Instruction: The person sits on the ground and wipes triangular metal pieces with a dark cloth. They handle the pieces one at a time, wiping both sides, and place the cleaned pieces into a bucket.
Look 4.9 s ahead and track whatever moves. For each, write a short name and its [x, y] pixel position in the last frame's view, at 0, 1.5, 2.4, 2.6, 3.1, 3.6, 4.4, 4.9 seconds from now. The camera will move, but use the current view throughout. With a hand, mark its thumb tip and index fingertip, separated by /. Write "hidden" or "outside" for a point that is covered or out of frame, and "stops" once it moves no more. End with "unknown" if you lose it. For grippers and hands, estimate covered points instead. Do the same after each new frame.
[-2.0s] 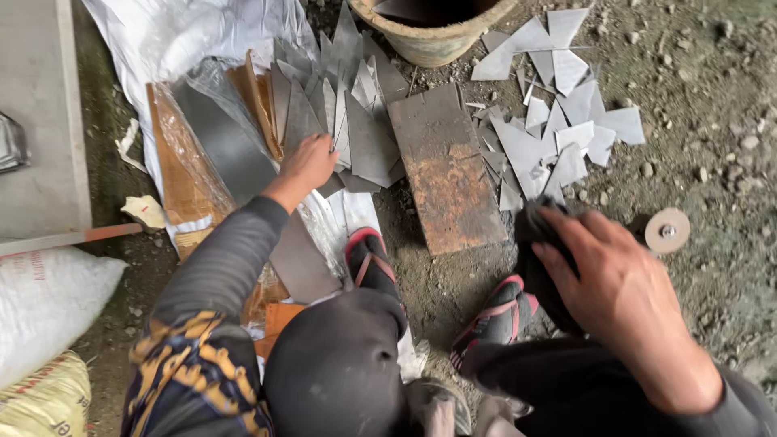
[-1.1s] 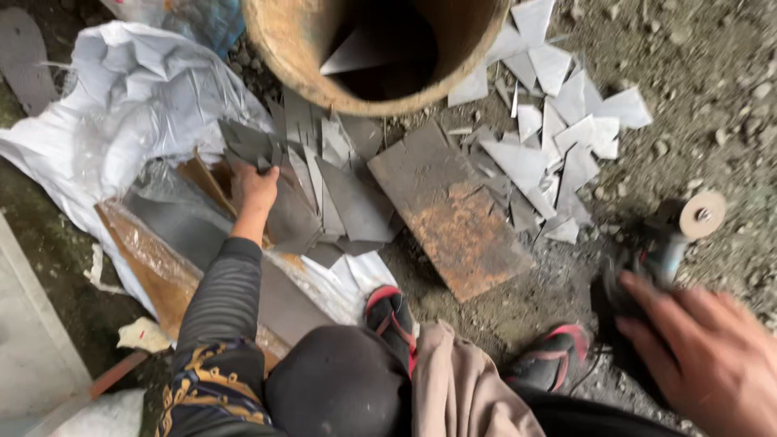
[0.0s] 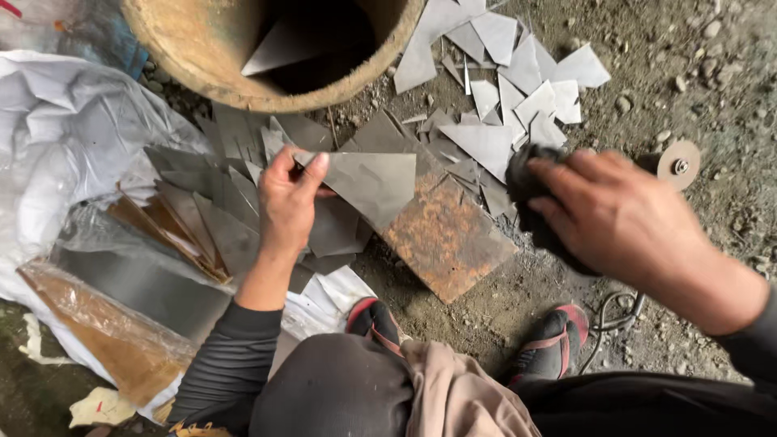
dark cloth: [540, 200] [356, 189] [323, 195] [386, 172] [372, 172] [401, 186] [355, 193] [370, 182]
kite-shaped metal piece: [370, 182] [381, 173] [371, 171] [345, 182] [335, 186] [361, 184] [392, 184] [386, 179]
left hand: [322, 157]/[322, 165] [320, 203]/[323, 208] [276, 192]/[319, 192] [285, 191]/[314, 187] [297, 191]/[313, 187] [333, 212]/[337, 189] [317, 199]/[326, 200] [310, 198]/[320, 201]
right hand: [536, 201]/[543, 160] [365, 203]/[354, 173] [331, 226]/[317, 190] [387, 184]/[388, 162] [375, 185]/[371, 157] [403, 177]/[402, 162] [361, 204]/[350, 170] [374, 204]/[366, 172]

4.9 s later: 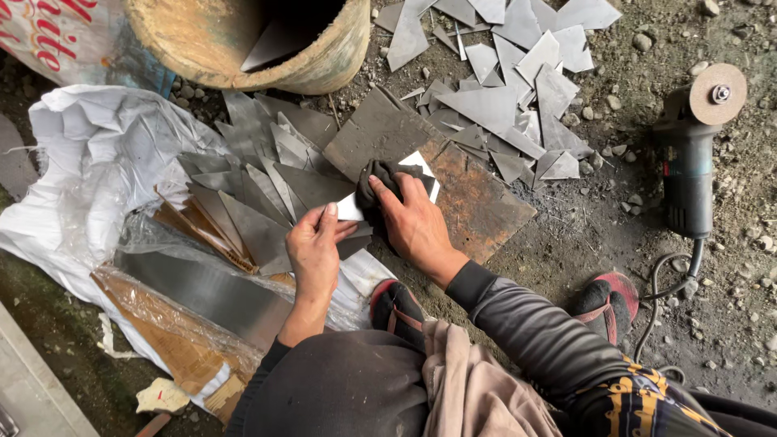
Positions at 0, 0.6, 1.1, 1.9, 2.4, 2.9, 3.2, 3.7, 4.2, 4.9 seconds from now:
dark cloth: [384, 188] [389, 244] [366, 202] [343, 222] [457, 217] [458, 221] stops
kite-shaped metal piece: [410, 180] [396, 196] [400, 181] [396, 195] [364, 194] outside outside [283, 8] stops
left hand: [330, 209]/[342, 210] [330, 209]/[341, 210] [323, 214]/[339, 216] [315, 216]/[333, 230] [288, 207]/[300, 194] outside outside [233, 155]/[230, 161] [284, 175]/[270, 161] [272, 165]/[268, 160]
right hand: [391, 209]/[379, 179] [395, 240]/[405, 235] [371, 229]/[357, 195] [346, 252]/[338, 215] [447, 184]/[446, 174] [448, 184]/[451, 176] [447, 194]/[454, 179] stops

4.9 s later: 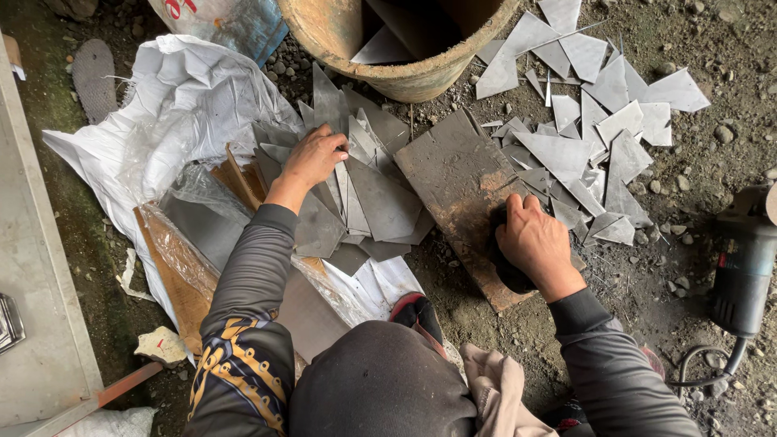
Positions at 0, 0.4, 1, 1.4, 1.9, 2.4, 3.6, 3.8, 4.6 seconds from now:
dark cloth: [510, 255] [507, 258] [549, 229] [486, 184] [491, 180] [494, 186] [477, 200] [401, 272] [486, 215]
kite-shaped metal piece: [384, 203] [383, 201] [403, 176] [491, 192] [512, 189] [511, 190] [502, 184] [492, 182] [505, 186]
left hand: [346, 156]/[343, 150] [345, 148]/[340, 143] [314, 148]/[327, 149] [408, 189]/[421, 179] [405, 193]/[416, 183] [395, 196]/[409, 189] [382, 189]/[394, 193] [368, 180]/[379, 187] [376, 176]/[392, 181]
right hand: [505, 224]/[518, 211] [503, 226]/[516, 214] [556, 199]/[549, 190] [493, 192]/[495, 166] [491, 186]/[494, 157] [500, 196]/[502, 170] [473, 215]/[481, 200] [409, 274]/[414, 263] [496, 190]/[495, 178]

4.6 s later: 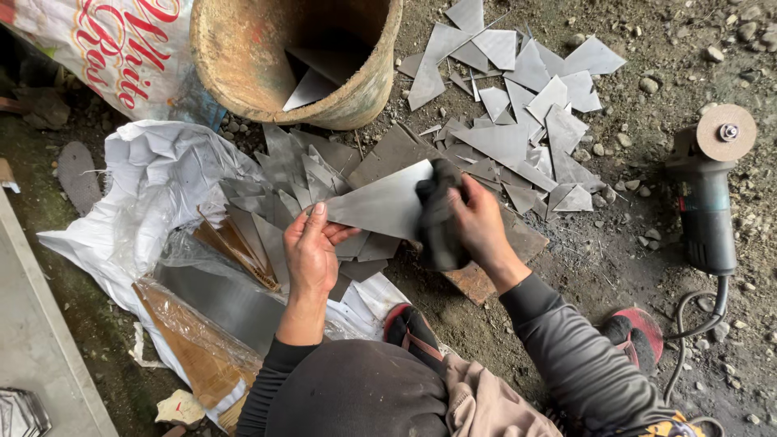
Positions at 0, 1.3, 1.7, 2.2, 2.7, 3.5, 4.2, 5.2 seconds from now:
dark cloth: [439, 216] [426, 210] [467, 182] [431, 209] [441, 185] [493, 189] [396, 242] [394, 273]
kite-shaped metal piece: [386, 204] [429, 266] [427, 253] [424, 264] [423, 253] [458, 222] [436, 201] [418, 228]
left hand: [318, 206]/[337, 206] [415, 246]/[407, 258] [411, 250]/[402, 263] [408, 254]/[393, 264] [403, 251]/[393, 264] [366, 224]/[421, 217] [392, 254]/[395, 243] [375, 239]/[390, 243]
right hand: [441, 189]/[440, 178] [433, 207]/[418, 184] [479, 165]/[478, 147] [434, 199]/[436, 191] [449, 168]/[455, 158] [506, 155]/[497, 153] [398, 254]/[400, 212] [403, 297]/[401, 284]

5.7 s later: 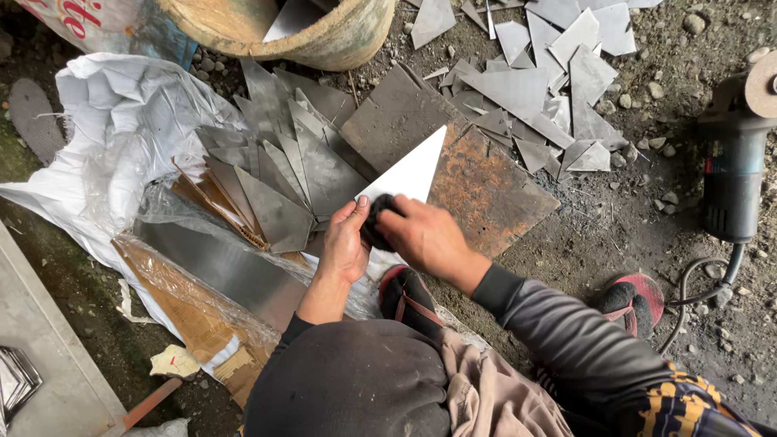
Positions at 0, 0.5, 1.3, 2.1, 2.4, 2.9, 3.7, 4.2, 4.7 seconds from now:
dark cloth: [381, 221] [363, 201] [428, 152] [384, 230] [430, 158] [398, 194] [443, 172] [465, 201] [497, 206]
kite-shaped metal piece: [407, 180] [410, 174] [392, 201] [398, 183] [391, 201] [384, 197] [256, 129] [347, 109] [356, 84]
left hand: [362, 200]/[377, 203] [327, 188]/[378, 180] [367, 201]/[374, 188] [363, 198]/[370, 188] [365, 200]/[373, 190] [352, 193]/[369, 192] [91, 118]/[127, 72] [311, 134]/[308, 114] [341, 96]/[324, 87]
right hand: [383, 238]/[391, 229] [365, 215]/[368, 203] [432, 138]/[439, 135] [394, 237]/[393, 229] [436, 139]/[438, 141] [403, 193]/[404, 186] [436, 198]/[449, 174] [459, 236]/[449, 193] [641, 213]/[677, 191]

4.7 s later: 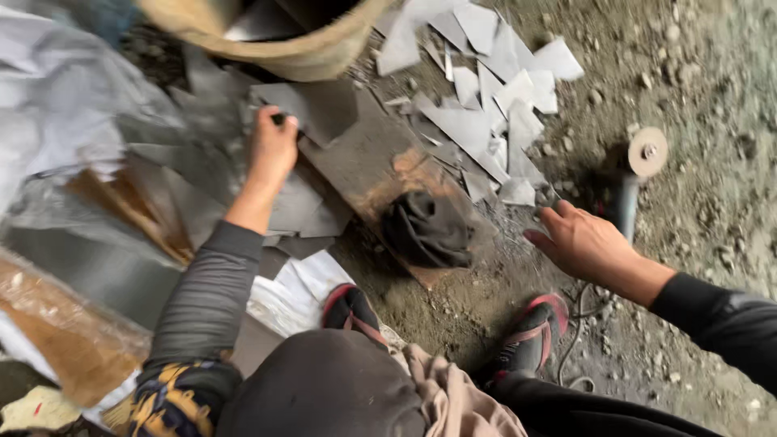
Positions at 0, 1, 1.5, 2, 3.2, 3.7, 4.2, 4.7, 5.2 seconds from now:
dark cloth: [427, 229] [417, 228] [439, 251] [458, 320] [486, 295] [453, 319] [549, 260] [579, 206] [584, 280]
kite-shaped metal piece: [316, 109] [265, 180] [253, 107] outside [219, 303] stops
dirty tan bucket: [267, 30] [267, 30] [267, 30] outside outside [148, 393] [149, 379] stops
kite-shaped metal piece: [210, 227] [210, 227] [210, 227] [210, 227] [210, 227] [210, 227] [210, 227] [240, 199] [225, 224]
left hand: [293, 117]/[276, 106] [236, 185]/[241, 189] [208, 143]/[216, 142] outside/[238, 11] [209, 432]/[216, 417] [226, 411]/[239, 387] [311, 248]/[311, 240] [262, 209]/[274, 214] [245, 223]/[249, 229]
right hand: [529, 238]/[548, 224] [427, 240]/[431, 188] [470, 262]/[472, 229] [533, 372]/[553, 324] [536, 311]/[590, 273] [502, 340]/[561, 298] [613, 280]/[694, 247] [647, 232]/[716, 206] [656, 311]/[757, 272]

